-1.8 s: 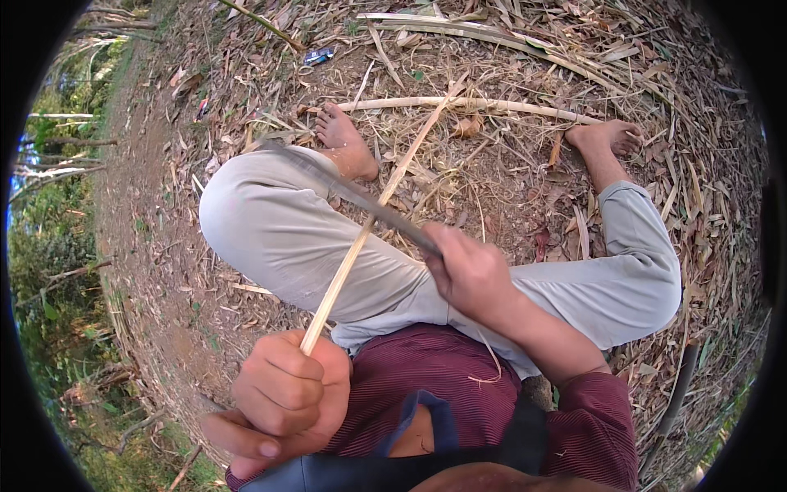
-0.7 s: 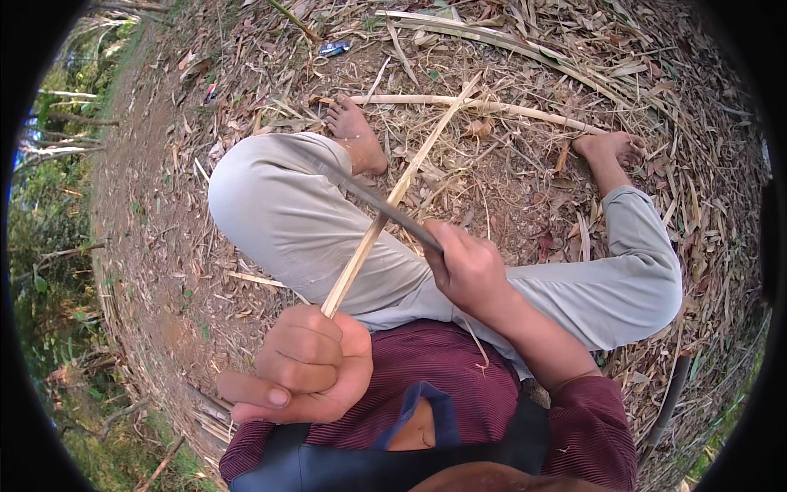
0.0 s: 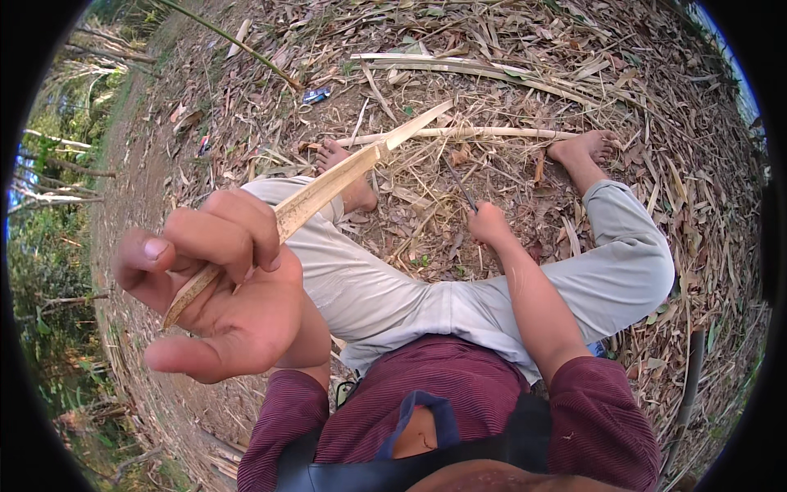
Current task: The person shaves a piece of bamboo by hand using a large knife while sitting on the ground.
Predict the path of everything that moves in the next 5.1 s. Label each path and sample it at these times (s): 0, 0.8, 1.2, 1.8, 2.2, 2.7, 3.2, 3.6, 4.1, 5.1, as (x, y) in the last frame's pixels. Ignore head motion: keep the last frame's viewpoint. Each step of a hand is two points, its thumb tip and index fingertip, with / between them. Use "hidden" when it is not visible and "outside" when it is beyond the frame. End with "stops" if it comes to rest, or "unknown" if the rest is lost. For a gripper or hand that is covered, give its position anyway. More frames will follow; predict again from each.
large knife with wooden handle: (465, 193) (458, 175) (362, 139) (374, 133) (400, 137) (386, 142) (421, 150) (405, 160) (443, 74) (413, 115)
long bamboo strip with a split tip: (322, 191) (287, 23) (292, 53) (309, 72) (341, 92) (331, 74) (260, 60) (292, 0) outside (266, 11)
right hand: (467, 214)/(474, 219) (452, 200)/(446, 199) (395, 212)/(392, 174) (398, 192)/(395, 175) (410, 186)/(412, 187) (412, 191)/(415, 190) (423, 182)/(423, 194) (408, 189)/(411, 201) (414, 139)/(392, 147) (422, 160)/(412, 174)

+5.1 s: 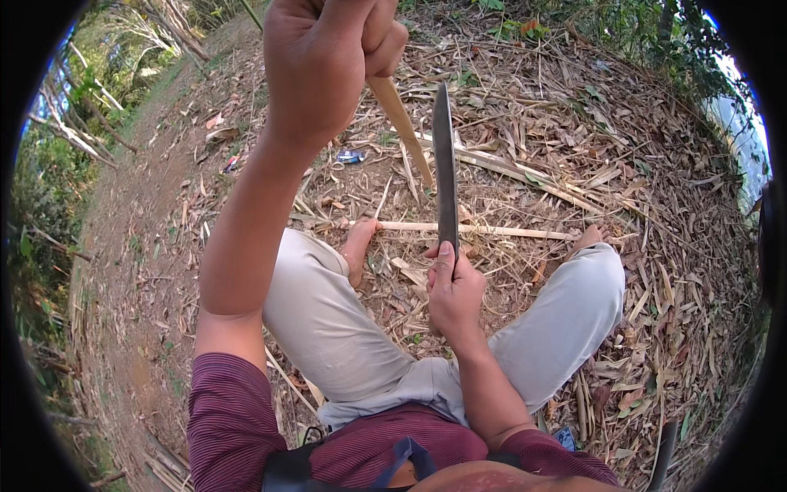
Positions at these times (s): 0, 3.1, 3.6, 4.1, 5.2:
large knife with wooden handle: (448, 207) (430, 245) (419, 225) (443, 190) (507, 76)
long bamboo strip with a split tip: (391, 102) hidden (356, 87) (331, 24) outside
right hand: (446, 249)/(433, 258) (429, 265)/(429, 270) (416, 254)/(415, 255) (417, 232)/(428, 222) (488, 95)/(483, 118)

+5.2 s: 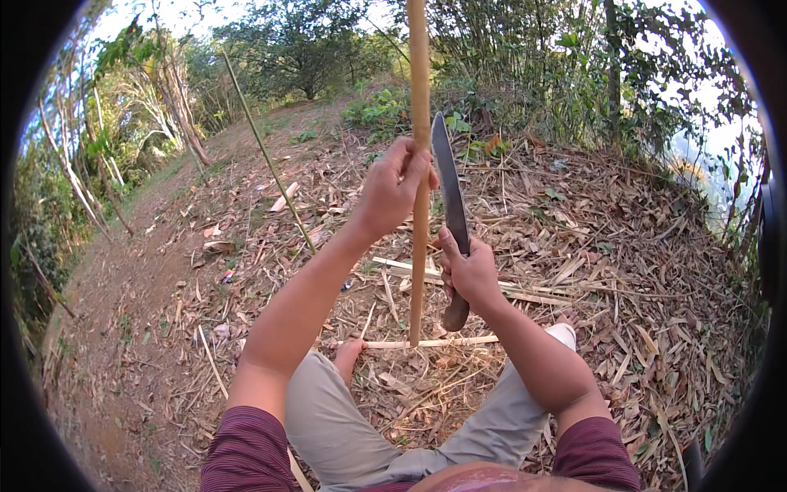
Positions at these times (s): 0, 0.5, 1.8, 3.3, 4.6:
large knife with wooden handle: (455, 215) (496, 192) (406, 263) (547, 181) (403, 279)
long bamboo strip with a split tip: (422, 141) (319, 129) (432, 288) (426, 302) (422, 305)
left hand: (426, 156)/(428, 160) (325, 67)/(355, 121) (435, 281)/(445, 306) (424, 305)/(433, 328) (431, 306)/(425, 317)
right hand: (441, 233)/(440, 250) (480, 243)/(467, 234) (458, 271)/(465, 263) (535, 217)/(537, 228) (458, 280)/(465, 272)

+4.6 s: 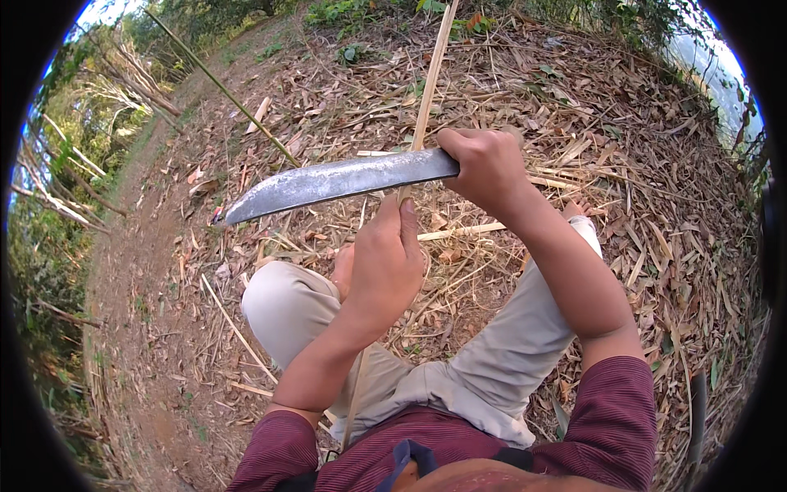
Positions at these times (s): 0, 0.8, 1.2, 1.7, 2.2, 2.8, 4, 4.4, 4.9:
large knife with wooden handle: (375, 173) (512, 65) (373, 193) (388, 180) (517, 75) (500, 107) (382, 230) (380, 190) (380, 249)
long bamboo strip with a split tip: (400, 203) (385, 220) (395, 215) (394, 213) (393, 219) (429, 218) (401, 198) (397, 205) (399, 205)
left hand: (410, 204)/(408, 216) (389, 220)/(399, 245) (399, 219)/(401, 246) (401, 223)/(405, 247) (392, 229)/(402, 258) (424, 228)/(445, 253) (404, 232)/(410, 254) (401, 237)/(411, 260) (401, 241)/(407, 265)
right hand: (445, 165)/(451, 154) (512, 107)/(523, 119) (440, 193)/(442, 183) (442, 155)/(448, 150) (509, 111)/(522, 126) (457, 118)/(481, 133) (405, 248)/(449, 217) (417, 204)/(461, 180) (402, 261)/(447, 232)

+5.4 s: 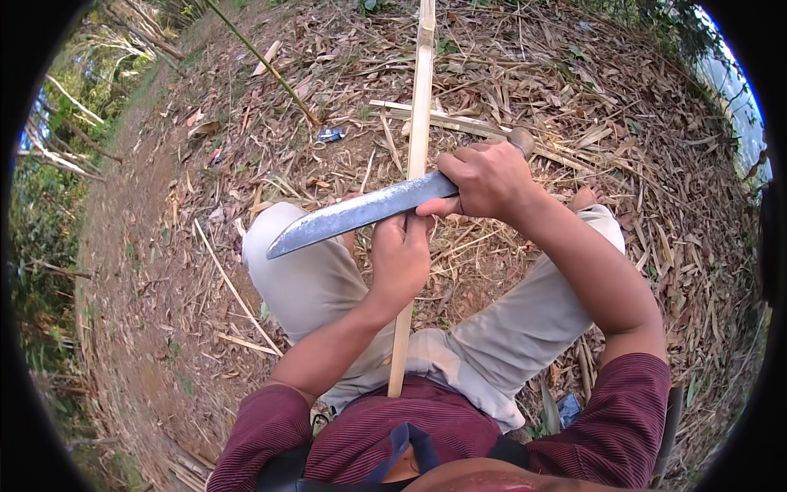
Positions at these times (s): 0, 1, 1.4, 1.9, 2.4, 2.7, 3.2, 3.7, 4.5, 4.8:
large knife with wooden handle: (387, 202) (469, 54) (450, 78) (433, 160) (481, 101) (495, 89) (514, 65) (383, 164) (554, 31) (394, 146)
long bamboo strip with a split tip: (418, 157) (440, 156) (401, 140) (262, 87) (237, 74) (238, 98) (309, 178) (423, 180) (420, 200) (401, 158)
left hand: (420, 200)/(430, 216) (438, 209)/(449, 224) (393, 156)/(423, 176) (269, 98)/(311, 92) (189, 171)/(214, 153) (208, 87)/(183, 50) (318, 177)/(319, 216) (423, 182)/(424, 207) (415, 206)/(426, 229) (398, 178)/(416, 196)
right hand: (423, 213)/(464, 177) (503, 83)/(528, 108) (457, 120)/(465, 173) (401, 198)/(411, 220) (431, 151)/(447, 166) (445, 139)/(465, 150) (479, 100)/(501, 78) (414, 191)/(464, 165) (555, 43)/(572, 83) (421, 166)/(469, 152)

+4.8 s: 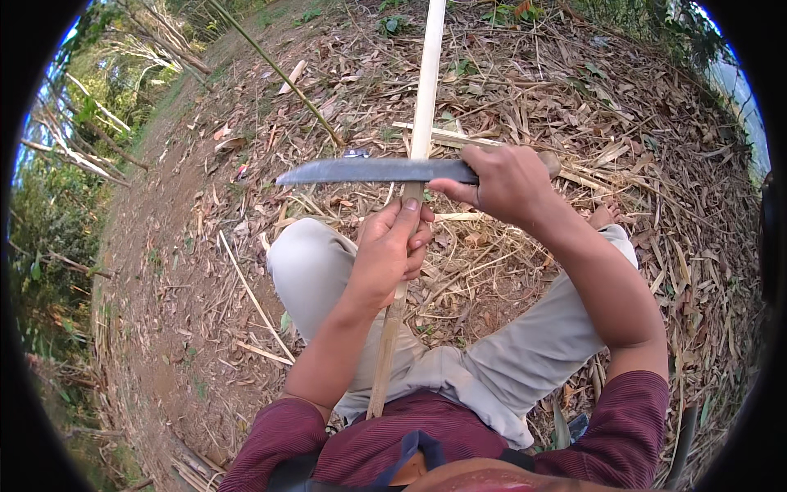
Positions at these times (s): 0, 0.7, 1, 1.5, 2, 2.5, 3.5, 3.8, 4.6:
large knife with wooden handle: (409, 170) (500, 60) (429, 164) (551, 56) (624, 91) (504, 47) (423, 173) (438, 154) (593, 28)
long bamboo strip with a split tip: (416, 182) (432, 212) (424, 199) (449, 213) (437, 212) (433, 180) (437, 177) (445, 161) (482, 212)
left hand: (413, 201)/(429, 218) (431, 225)/(438, 248) (413, 231)/(421, 260) (438, 240)/(442, 264) (430, 244)/(434, 269) (428, 175)/(444, 193) (427, 200)/(442, 223) (436, 177)/(448, 190) (439, 261)/(445, 271)
right hand: (435, 190)/(482, 175) (527, 91)/(557, 127) (460, 176)/(502, 156) (549, 74)/(576, 106) (618, 93)/(611, 128) (531, 83)/(546, 135) (454, 188)/(495, 157) (472, 173)/(508, 157) (600, 56)/(598, 101)

